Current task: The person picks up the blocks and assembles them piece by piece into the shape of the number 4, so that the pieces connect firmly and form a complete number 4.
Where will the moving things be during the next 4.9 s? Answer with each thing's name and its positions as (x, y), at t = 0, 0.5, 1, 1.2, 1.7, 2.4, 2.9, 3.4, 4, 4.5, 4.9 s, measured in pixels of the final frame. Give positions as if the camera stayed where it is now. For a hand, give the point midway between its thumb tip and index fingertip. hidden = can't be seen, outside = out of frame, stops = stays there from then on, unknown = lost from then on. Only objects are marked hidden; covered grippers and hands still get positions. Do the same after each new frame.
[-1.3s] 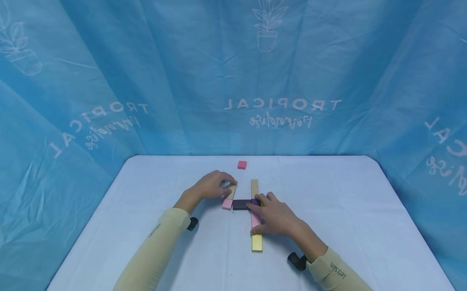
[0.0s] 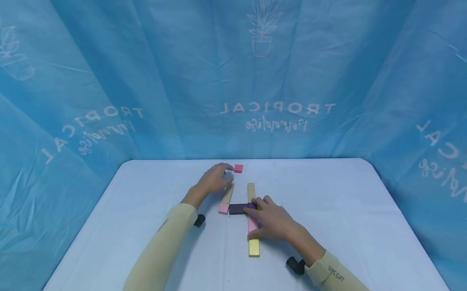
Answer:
small red square block: (239, 168) (239, 168) (239, 168) (238, 168) (238, 169) (233, 171) (231, 176) (231, 179) stops

